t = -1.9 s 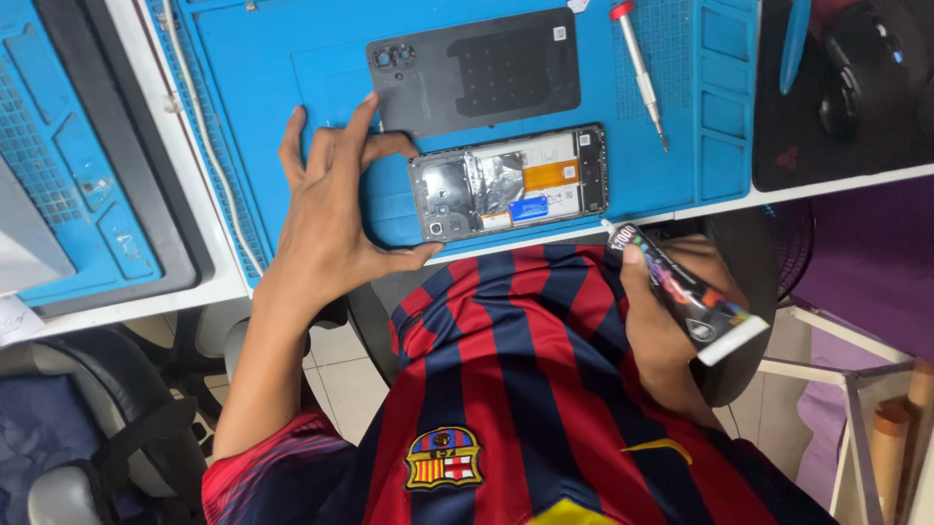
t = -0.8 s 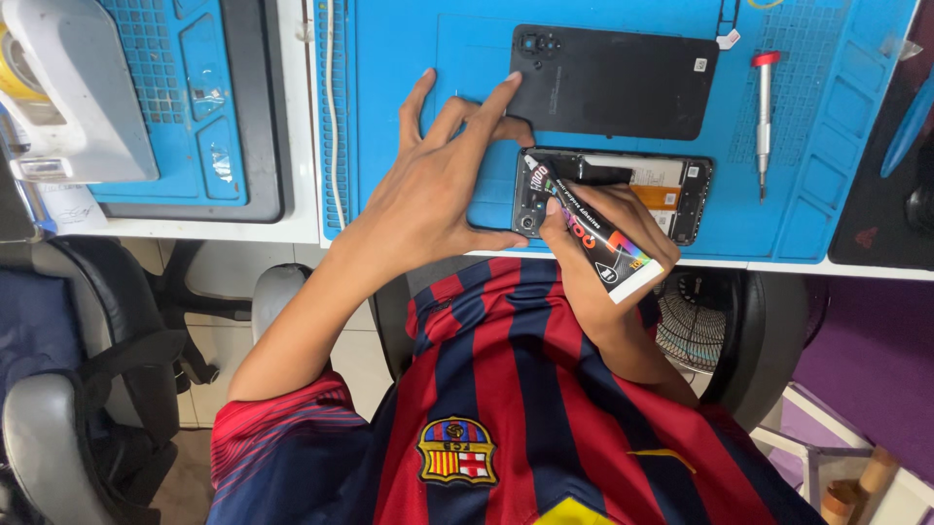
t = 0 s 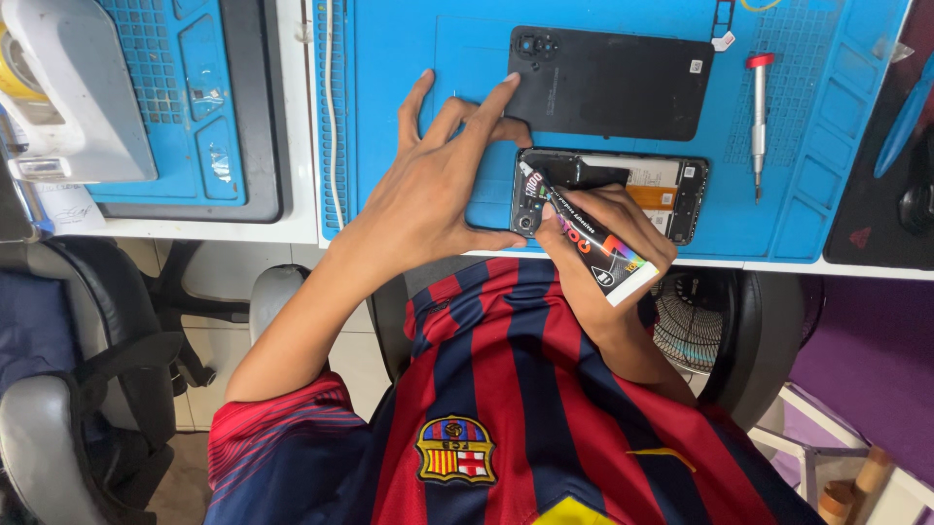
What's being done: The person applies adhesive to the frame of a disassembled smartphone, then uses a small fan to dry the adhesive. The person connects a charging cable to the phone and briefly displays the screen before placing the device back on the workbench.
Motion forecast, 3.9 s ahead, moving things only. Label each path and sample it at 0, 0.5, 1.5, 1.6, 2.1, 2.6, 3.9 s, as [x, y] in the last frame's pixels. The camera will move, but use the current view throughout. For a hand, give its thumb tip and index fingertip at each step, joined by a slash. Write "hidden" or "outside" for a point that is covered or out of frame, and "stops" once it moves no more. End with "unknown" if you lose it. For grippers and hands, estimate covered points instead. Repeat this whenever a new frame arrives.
black adhesive tube: [588, 238] [589, 244] [593, 263] [592, 265] [592, 274] [593, 282] [609, 285]
right hand: [545, 213]/[565, 187] [547, 227]/[563, 198] [547, 243]/[563, 218] [547, 244]/[563, 219] [545, 252]/[563, 229] [544, 260]/[561, 234] [554, 259]/[567, 244]

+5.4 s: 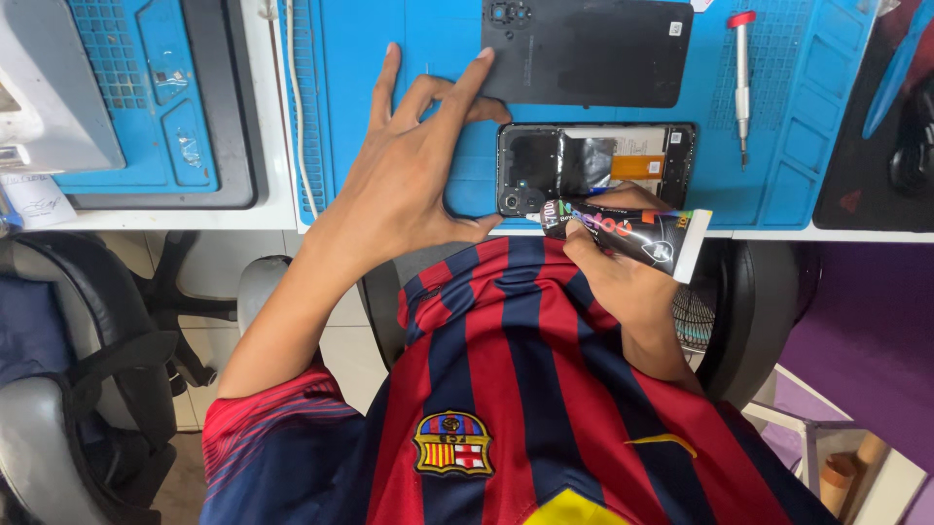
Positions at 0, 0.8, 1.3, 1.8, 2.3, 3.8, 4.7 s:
black adhesive tube: [628, 233] [636, 231] [652, 230] [668, 229] [677, 228] [712, 228] [713, 227]
right hand: [570, 224]/[585, 215] [581, 217]/[597, 214] [597, 218]/[613, 211] [611, 218]/[627, 210] [620, 217]/[636, 211] [656, 220]/[674, 215] [656, 219]/[678, 210]

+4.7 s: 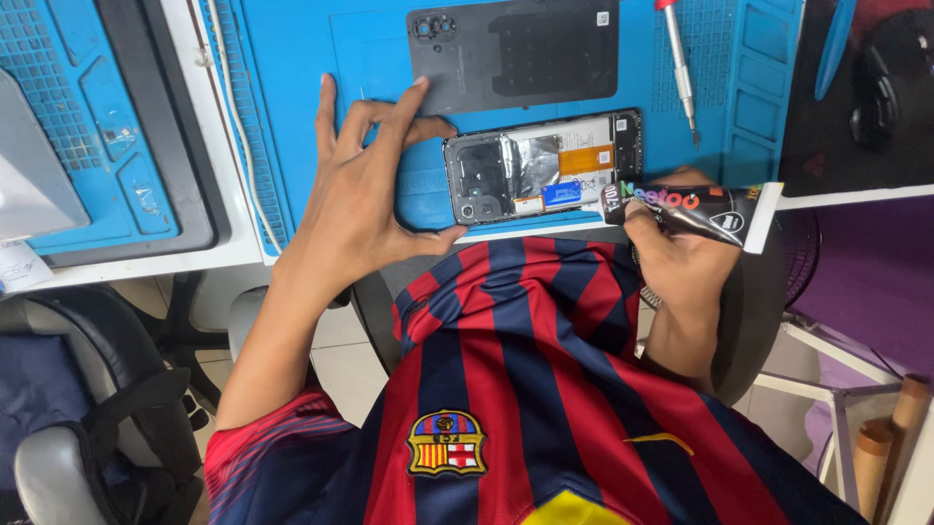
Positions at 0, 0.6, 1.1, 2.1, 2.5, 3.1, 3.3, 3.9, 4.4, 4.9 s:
opened smartphone without back cover: [543, 166] [552, 166] [564, 161] [565, 162] [564, 164] [565, 167] [553, 170] [500, 266] stops
black adhesive tube: [690, 209] [707, 208] [724, 206] [738, 204] [746, 203] [753, 203] [788, 199] [753, 140] [668, 76] [671, 87]
small white tube cap: hidden hidden hidden hidden hidden hidden hidden [339, 114] [498, 180] [518, 195]
left hand: [459, 240]/[421, 80] [461, 238]/[421, 80] [461, 237]/[418, 79] [456, 238]/[412, 85] [455, 239]/[411, 87] [453, 238]/[413, 88] [450, 240]/[408, 88] [349, 121]/[331, 97] [469, 213]/[485, 186] [484, 235]/[509, 213]
right hand: [632, 206]/[651, 196] [650, 203]/[666, 201] [664, 202]/[679, 203] [677, 200]/[696, 201] [685, 200]/[708, 201] [693, 196]/[718, 194] [720, 187]/[752, 180] [674, 131]/[678, 108] [634, 112]/[581, 106] [640, 130]/[585, 123]

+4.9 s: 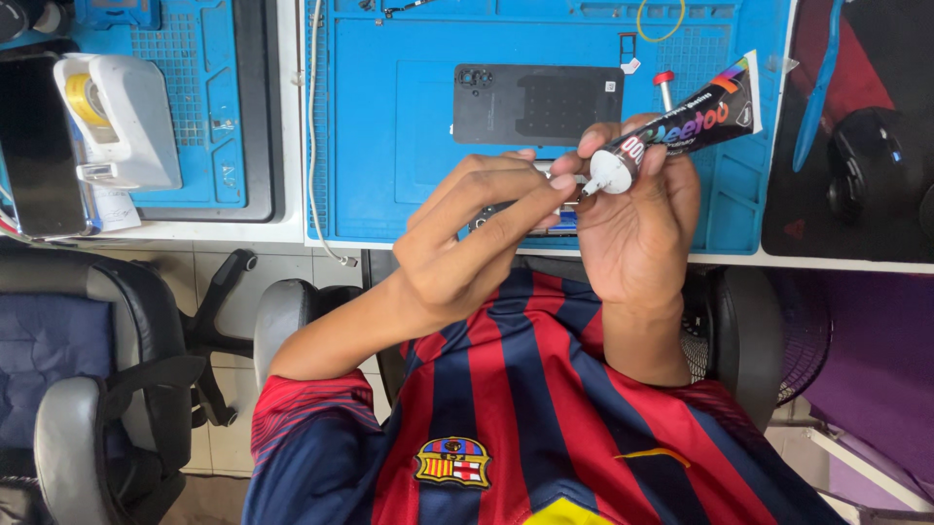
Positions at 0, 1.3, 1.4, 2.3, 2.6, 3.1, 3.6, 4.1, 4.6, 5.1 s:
opened smartphone without back cover: [552, 213] [552, 213] [552, 213] [552, 213] [552, 213] [552, 199] [562, 198] [499, 122] [505, 214] [513, 204]
black adhesive tube: [686, 124] [735, 206] [738, 224] [764, 167] [775, 59] [758, 45] stops
small white tube cap: [566, 181] [568, 186] [568, 193] [597, 184] [712, 136] [731, 133] [751, 130] stops
left hand: [534, 214]/[562, 180] [568, 223]/[521, 127] [559, 200]/[574, 163] [596, 199]/[585, 175] [550, 216]/[547, 85] [467, 246]/[470, 124] [484, 245]/[478, 93] [421, 166]/[435, 6] [424, 91]/[577, 33] [435, 87]/[589, 64]
right hand: [661, 154]/[620, 149] [621, 200]/[640, 168] [618, 207]/[643, 175] [638, 178]/[642, 157] [743, 84]/[784, 40] [702, 109]/[759, 57] [596, 247]/[609, 122] [511, 236]/[677, 108] [643, 239]/[640, 21] [616, 238]/[609, 33]

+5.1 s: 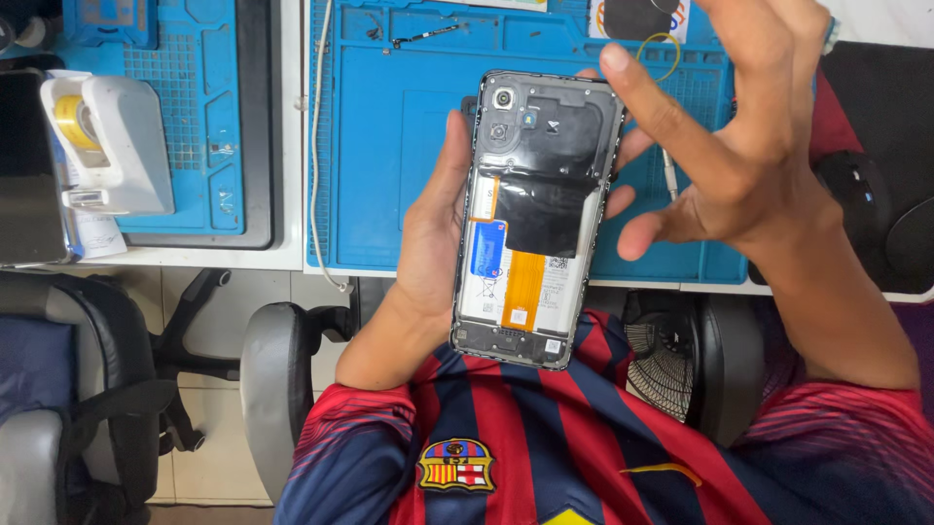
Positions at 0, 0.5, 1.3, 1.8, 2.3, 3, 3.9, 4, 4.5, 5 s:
opened smartphone without back cover: [536, 219] [522, 199] [500, 176] [483, 163] [445, 154] [425, 179] [492, 180] [542, 183] [594, 257] [576, 243]
left hand: [447, 110]/[589, 95] [428, 92]/[560, 49] [393, 74]/[525, 5] [365, 77]/outside [303, 149]/[360, 29] [284, 265]/[274, 124] [310, 196]/[457, 64] [316, 166]/[525, 103] [494, 229]/[584, 202] [485, 204]/[569, 189]
right hand: [618, 254]/[610, 69] [596, 337]/[576, 156] [605, 407]/[561, 238] [610, 428]/[570, 267] [594, 392]/[592, 229] [571, 409]/[563, 247] [603, 252]/[753, 92] [658, 235]/[786, 61] [646, 224]/[675, 128] [623, 262]/[634, 159]

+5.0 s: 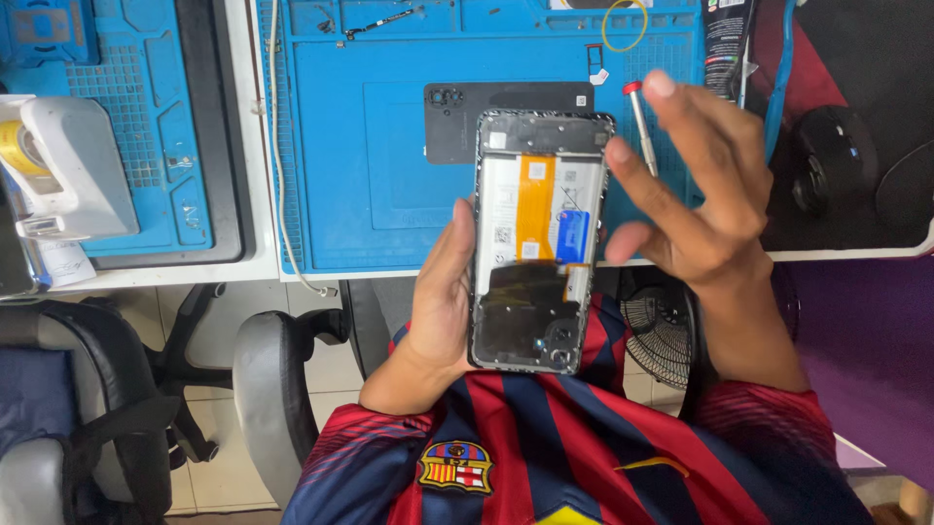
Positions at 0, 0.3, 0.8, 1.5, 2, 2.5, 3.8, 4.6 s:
opened smartphone without back cover: [539, 241] [532, 231] [545, 238] [538, 198] [538, 181] [530, 153] [408, 161] [430, 156]
left hand: [453, 200]/[541, 174] [450, 189]/[542, 167] [466, 185]/[555, 161] [456, 149]/[561, 136] [456, 131]/[561, 123] [443, 115]/[542, 104] [306, 237]/[342, 97] [321, 195]/[369, 73]
right hand: [600, 249]/[603, 139] [602, 319]/[591, 199] [627, 292]/[625, 128] [609, 378]/[584, 231] [617, 410]/[585, 262] [594, 399]/[582, 271] [540, 379]/[547, 261] [573, 372]/[548, 268]

